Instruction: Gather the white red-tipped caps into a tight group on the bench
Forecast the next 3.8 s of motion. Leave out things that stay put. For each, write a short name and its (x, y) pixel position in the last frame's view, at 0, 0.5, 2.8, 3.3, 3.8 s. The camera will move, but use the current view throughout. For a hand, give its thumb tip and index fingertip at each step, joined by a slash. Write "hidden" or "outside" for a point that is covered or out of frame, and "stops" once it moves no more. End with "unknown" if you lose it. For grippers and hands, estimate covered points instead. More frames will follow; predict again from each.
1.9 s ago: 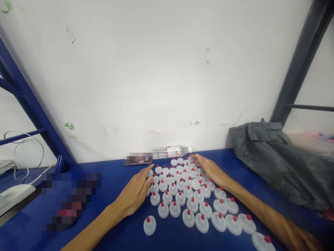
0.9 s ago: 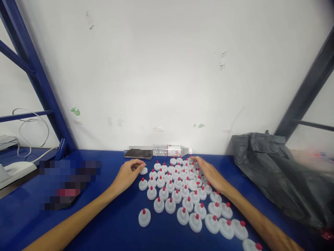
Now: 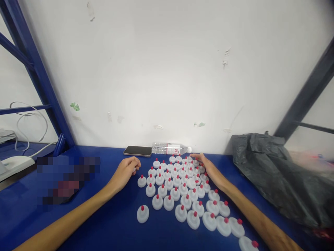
white red-tipped cap: (147, 165) (150, 164) (157, 164) stops
left hand: (143, 161)/(142, 160) (151, 168)/(151, 164) unknown
right hand: (192, 161)/(191, 157) (195, 162)/(192, 157) (206, 164)/(208, 161) (206, 163)/(210, 161) (204, 157)/(208, 159)

